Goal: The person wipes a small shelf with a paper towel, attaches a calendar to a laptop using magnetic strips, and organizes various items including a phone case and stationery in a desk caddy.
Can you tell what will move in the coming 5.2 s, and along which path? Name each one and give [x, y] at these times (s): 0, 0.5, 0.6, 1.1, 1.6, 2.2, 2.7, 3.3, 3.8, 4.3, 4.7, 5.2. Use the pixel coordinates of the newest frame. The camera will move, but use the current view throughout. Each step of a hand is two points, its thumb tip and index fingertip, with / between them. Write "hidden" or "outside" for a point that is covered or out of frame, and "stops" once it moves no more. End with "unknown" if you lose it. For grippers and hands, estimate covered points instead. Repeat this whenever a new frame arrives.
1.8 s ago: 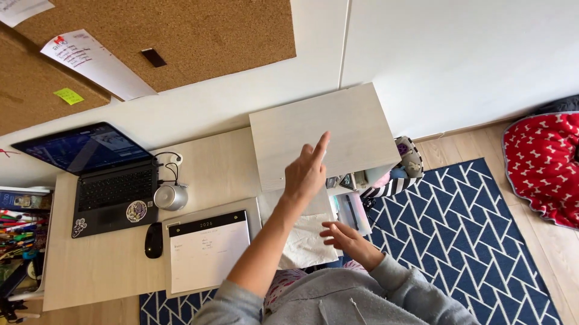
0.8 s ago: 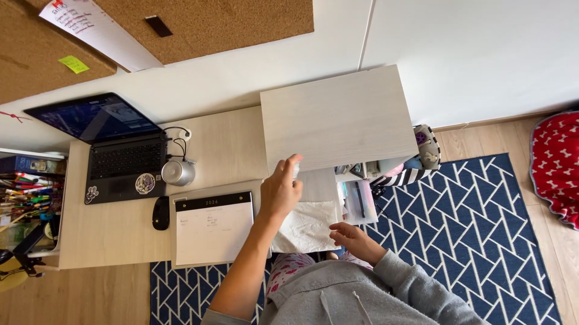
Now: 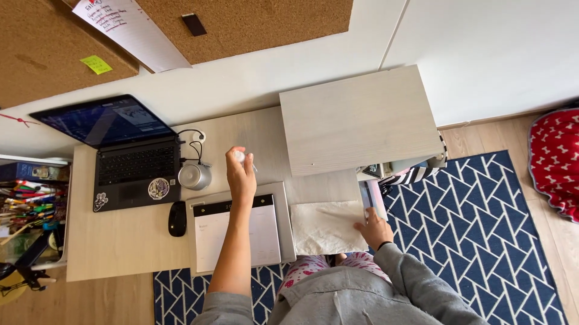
white paper towel: [327, 227] [331, 225] [334, 222] [300, 174] [330, 153] [330, 153] [331, 152] [454, 120] [315, 132] [321, 108] [409, 88] [381, 143]
left hand: [248, 155]/[241, 149] [251, 159]/[234, 150] [250, 162]/[230, 150] [274, 198]/[265, 187] [346, 145]/[300, 144] [341, 140]/[301, 141] [341, 135]/[299, 143] [470, 116]/[455, 103] [306, 119]/[309, 125] [334, 96]/[318, 84] [430, 81]/[414, 65] [383, 150]/[395, 127]
right hand: [354, 226]/[367, 213] [360, 223]/[370, 214] [364, 219]/[372, 212] [344, 178]/[341, 172] [396, 192]/[385, 196] [468, 197]/[450, 203] [451, 192]/[436, 199] [470, 197]/[449, 202] [428, 186]/[410, 195] [427, 180]/[409, 190] [456, 194]/[432, 203] [464, 196]/[436, 205]

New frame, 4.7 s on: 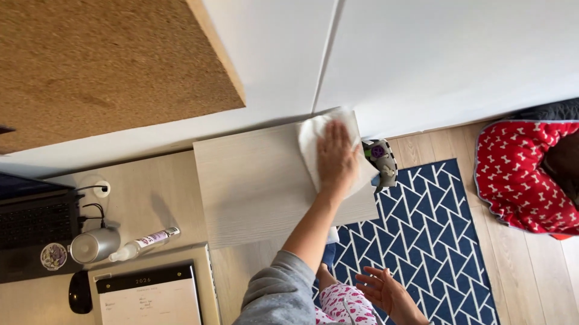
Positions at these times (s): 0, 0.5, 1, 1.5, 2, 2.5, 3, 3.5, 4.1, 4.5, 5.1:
white paper towel: [335, 153] [307, 210] [254, 222] [354, 280] [262, 287] stops
silver HP laptop: [154, 293] [154, 293] [154, 293] [154, 293] [154, 293] [154, 293] [162, 304] outside [293, 215] [288, 181] [291, 181]
2026 calendar pad with black header: [149, 298] [149, 298] [149, 298] [149, 298] [149, 298] [149, 298] [160, 306] outside [294, 217] [290, 183] [292, 185]
left hand: [359, 144]/[342, 122] [311, 217]/[323, 192] [271, 220]/[259, 205] [351, 256]/[344, 277] [289, 299]/[267, 271] outside [121, 313]/[112, 324] outside [244, 232]/[221, 233] [246, 200]/[223, 206] [252, 206]/[221, 196]
right hand: [385, 268]/[364, 269] [391, 278]/[366, 277] [401, 297]/[375, 295] [396, 291]/[370, 290] [320, 294]/[311, 285] outside/[207, 298] [182, 295]/[222, 275] [217, 324]/[246, 293] [329, 212]/[365, 185] [329, 180]/[359, 161] [330, 183]/[355, 161]

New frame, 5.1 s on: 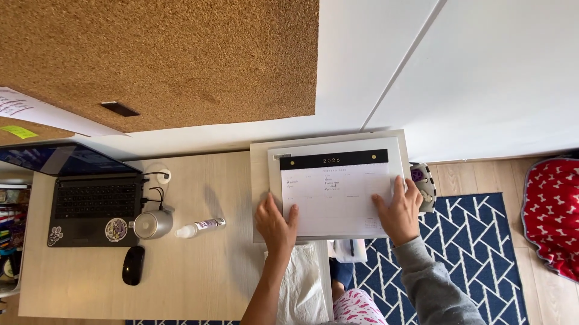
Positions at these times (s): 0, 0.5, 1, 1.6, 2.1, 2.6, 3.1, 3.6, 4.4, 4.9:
2026 calendar pad with black header: [337, 192] [336, 192] [337, 192] [338, 207] [324, 206] stops
white calendar page with handwriting: hidden hidden hidden hidden [313, 212] [318, 217] [322, 225] [327, 229] [335, 238] [333, 242]
left hand: [297, 206]/[270, 194] [296, 204]/[279, 189] [292, 213]/[285, 209] [289, 170]/[286, 174] [296, 165]/[292, 163] [321, 185]/[318, 189] [305, 183]/[303, 180] [313, 195]/[309, 188] [307, 202]/[305, 189] [299, 209]/[291, 180]
right hand: [373, 195]/[399, 177] [375, 203]/[393, 186] [390, 209]/[394, 195] [346, 266]/[349, 260] [356, 179]/[350, 166] [351, 173]/[343, 158] [353, 178]/[344, 159] [350, 182]/[343, 158] [353, 191]/[345, 158] [352, 190]/[345, 169]

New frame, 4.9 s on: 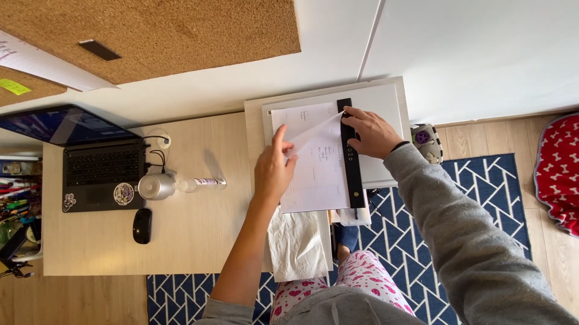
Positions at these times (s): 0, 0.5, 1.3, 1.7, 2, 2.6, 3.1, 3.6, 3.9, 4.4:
2026 calendar pad with black header: [319, 157] [318, 153] [319, 156] [318, 157] [316, 157] [315, 156] [315, 157] [315, 158] [319, 159] [335, 154]
white calendar page with handwriting: [315, 164] [335, 194] [285, 241] [279, 246] stops
left hand: [294, 159]/[284, 128] [311, 177]/[305, 164] [230, 217]/[213, 206] [239, 238]/[226, 235] [260, 226]/[248, 217] [338, 209]/[343, 204] [345, 209]/[344, 208] [344, 207]/[343, 209] [324, 203]/[324, 202] [327, 218]/[326, 220]
right hand: [350, 142]/[343, 122] [349, 153]/[342, 123] [377, 205]/[380, 199] [354, 199]/[350, 198] [360, 198]/[350, 197] [356, 196]/[347, 200] [356, 199]/[347, 200] [350, 201]/[346, 200] [358, 198]/[355, 198] [339, 219]/[331, 221]

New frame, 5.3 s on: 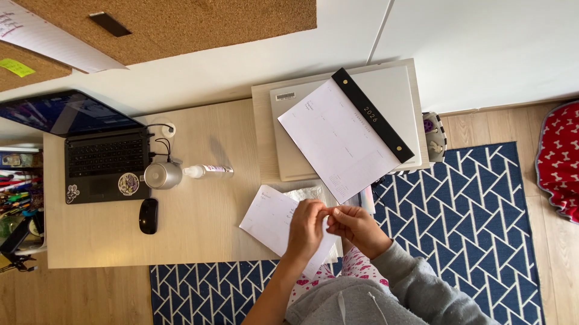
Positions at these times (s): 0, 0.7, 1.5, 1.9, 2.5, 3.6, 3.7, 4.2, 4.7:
2026 calendar pad with black header: [346, 135] [342, 137] [330, 68] [328, 62] [332, 61] [321, 57] [321, 57] [334, 60] [334, 102]
small black magnetic strip: [369, 128] [369, 128] [369, 128] [369, 128] [370, 130] [287, 107] [287, 106] [279, 103] [295, 120]
left hand: [327, 210]/[325, 212] [283, 166]/[277, 160] [271, 91]/[272, 86] [276, 102]/[270, 86] [278, 104]/[267, 89] [288, 115]/[280, 110] [284, 115]/[277, 110] [278, 117]/[272, 118] [284, 129]/[281, 117]
right hand: [332, 211]/[324, 214] [361, 187]/[363, 180] [387, 76]/[385, 66] [370, 145]/[368, 109] [368, 145]/[368, 119] [294, 107]/[285, 96] [297, 105]/[287, 91] [391, 14]/[414, 6] [370, 110]/[394, 94]

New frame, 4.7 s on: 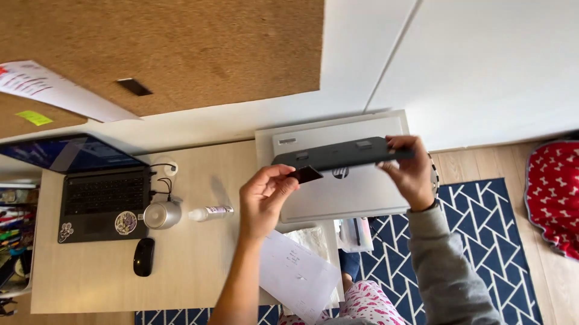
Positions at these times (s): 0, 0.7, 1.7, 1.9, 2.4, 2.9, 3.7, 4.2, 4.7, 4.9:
2026 calendar pad with black header: [339, 153] [323, 186] [322, 141] [323, 122] [330, 121] [332, 113] [334, 105] stops
small black magnetic strip: [306, 174] [359, 174] hidden hidden hidden hidden hidden hidden hidden hidden
left hand: [295, 182]/[292, 171] [354, 170]/[353, 175] [263, 151]/[261, 136] [264, 134]/[265, 128] [269, 123]/[272, 117] [267, 116]/[270, 110] [254, 196]/[254, 189] [256, 260]/[253, 256] [248, 275]/[248, 273] [246, 279]/[247, 276]
right hand: [373, 162]/[395, 148] [365, 214]/[379, 204] [374, 125]/[386, 116] [381, 94]/[386, 96] [390, 88]/[390, 93] [395, 78]/[390, 83] [383, 168]/[381, 160] [335, 281]/[339, 263] [306, 281]/[310, 278] [307, 278]/[310, 279]

